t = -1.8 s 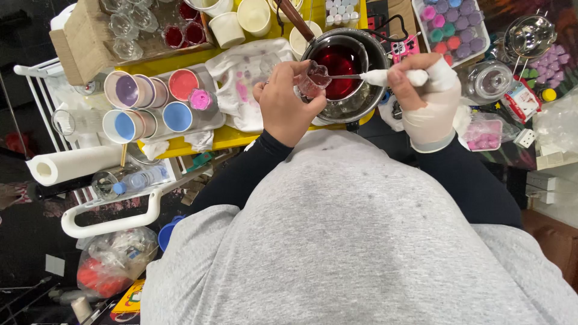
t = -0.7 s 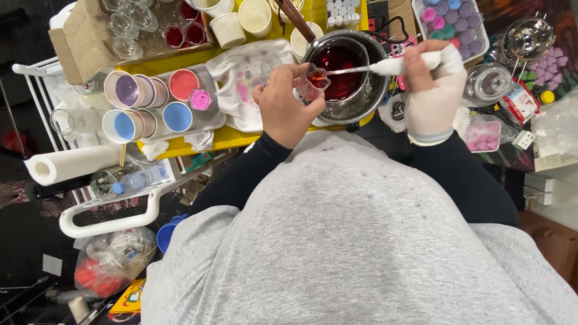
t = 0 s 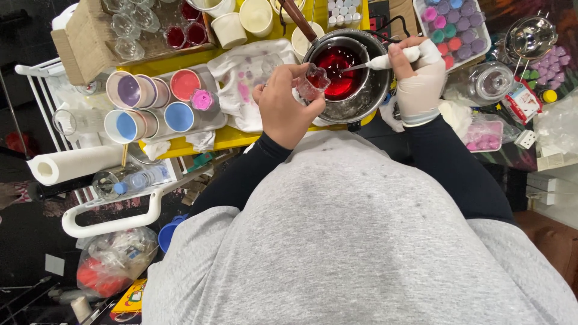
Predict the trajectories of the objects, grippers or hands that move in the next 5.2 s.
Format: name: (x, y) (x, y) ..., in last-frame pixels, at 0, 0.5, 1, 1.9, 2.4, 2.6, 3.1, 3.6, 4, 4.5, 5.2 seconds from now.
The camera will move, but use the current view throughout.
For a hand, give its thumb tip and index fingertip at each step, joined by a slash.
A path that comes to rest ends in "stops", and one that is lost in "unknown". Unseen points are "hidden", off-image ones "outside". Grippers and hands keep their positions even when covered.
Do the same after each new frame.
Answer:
metal spoon with white wrapped handle: (375, 63) (386, 57) (391, 59) (378, 68) (381, 55) (374, 58) (384, 59) (394, 56) (374, 64) (381, 71) (373, 61)
right hand: (393, 48)/(397, 47) (423, 39)/(426, 41) (421, 52)/(426, 52) (414, 50)/(415, 55) (405, 40)/(408, 42) (395, 42)/(399, 42) (423, 43)/(424, 46) (426, 51)/(426, 55) (398, 47)/(401, 49) (421, 58)/(420, 58) (394, 46)/(398, 45)

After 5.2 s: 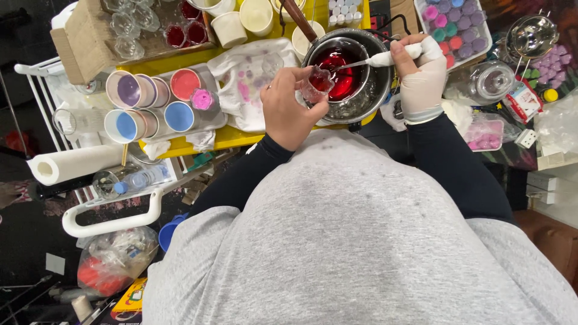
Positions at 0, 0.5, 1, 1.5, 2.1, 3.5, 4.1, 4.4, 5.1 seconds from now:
metal spoon with white wrapped handle: (374, 60) (389, 62) (394, 59) (380, 62) (380, 79) (394, 68) (379, 63) (393, 62) (375, 66)
right hand: (395, 45)/(399, 45) (428, 43)/(427, 51) (421, 51)/(426, 56) (412, 47)/(413, 49) (411, 79)/(418, 81) (427, 64)/(430, 64) (408, 50)/(410, 51) (436, 47)/(435, 51) (394, 55)/(399, 55)

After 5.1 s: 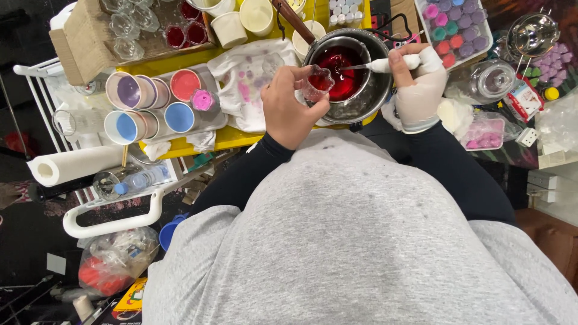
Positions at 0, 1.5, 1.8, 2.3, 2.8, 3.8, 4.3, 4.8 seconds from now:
metal spoon with white wrapped handle: (374, 66) (379, 62) (392, 55) (400, 71) (378, 67) (397, 58) (385, 61) (386, 74)
right hand: (393, 55)/(397, 55) (406, 46)/(409, 47) (432, 37)/(432, 41) (436, 73)/(439, 75) (401, 51)/(403, 52) (426, 50)/(429, 51) (416, 44)/(416, 46) (419, 71)/(424, 68)

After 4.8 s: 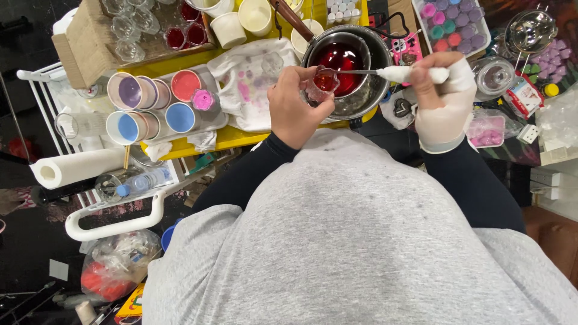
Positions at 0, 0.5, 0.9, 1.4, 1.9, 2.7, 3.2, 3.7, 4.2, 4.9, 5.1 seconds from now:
metal spoon with white wrapped handle: (384, 73) (378, 57) (386, 55) (376, 78) (371, 62) (377, 79) (375, 62) (387, 56) (386, 74) (380, 59) (384, 61)
right hand: (416, 70)/(422, 67) (396, 44)/(401, 45) (421, 39)/(421, 41) (404, 80)/(411, 80) (390, 52)/(395, 52) (406, 75)/(411, 77) (394, 51)/(396, 51) (426, 44)/(426, 47) (418, 77)/(424, 75) (411, 44)/(411, 47) (422, 49)/(421, 51)

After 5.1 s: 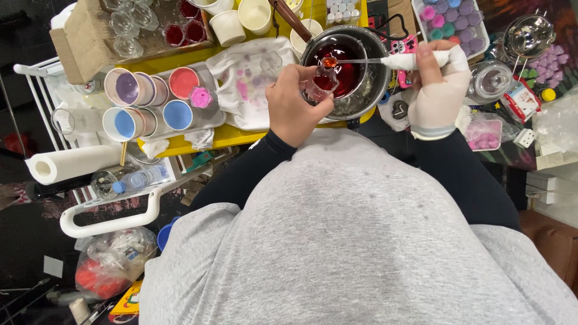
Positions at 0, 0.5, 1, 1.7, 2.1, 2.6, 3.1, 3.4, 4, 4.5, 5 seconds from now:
metal spoon with white wrapped handle: (387, 60) (393, 72) (374, 62) (381, 80) (386, 58) (382, 60) (379, 79) (395, 63) (381, 61) (380, 81) (376, 62)
right hand: (425, 48)/(424, 51) (427, 80)/(432, 82) (398, 47)/(399, 49) (414, 83)/(420, 86) (411, 56)/(414, 54) (414, 46)/(414, 50) (410, 78)/(416, 79) (426, 66)/(431, 65) (412, 47)/(412, 50) (412, 79)/(417, 79) (393, 57)/(397, 55)

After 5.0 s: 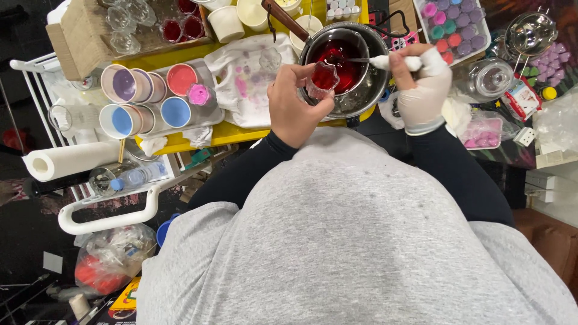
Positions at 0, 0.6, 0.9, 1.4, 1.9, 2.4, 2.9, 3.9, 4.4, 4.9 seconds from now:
small flower-shaped glass cup: (322, 80) (320, 80) (320, 79) (323, 80) (324, 81) (326, 81) (327, 83) (330, 88) stops
metal spoon with white wrapped handle: (376, 61) (389, 52) (380, 73) (372, 101) (372, 97) (374, 93) (365, 95) (375, 85) (380, 79) (383, 92)
left hand: (328, 94)/(310, 69) (326, 93)/(308, 69) (325, 91)/(307, 68) (329, 95)/(312, 69) (329, 97)/(312, 72) (330, 99)/(314, 71) (331, 101)/(315, 73) (334, 102)/(317, 76) (335, 106)/(319, 81) (333, 107)/(319, 81)
right hand: (393, 56)/(397, 53) (428, 42)/(430, 44) (413, 72)/(418, 70) (375, 119)/(389, 115) (372, 123)/(380, 117) (376, 116)/(386, 111) (367, 115)/(376, 111) (382, 103)/(387, 90) (392, 91)/(394, 81) (383, 109)/(394, 93)

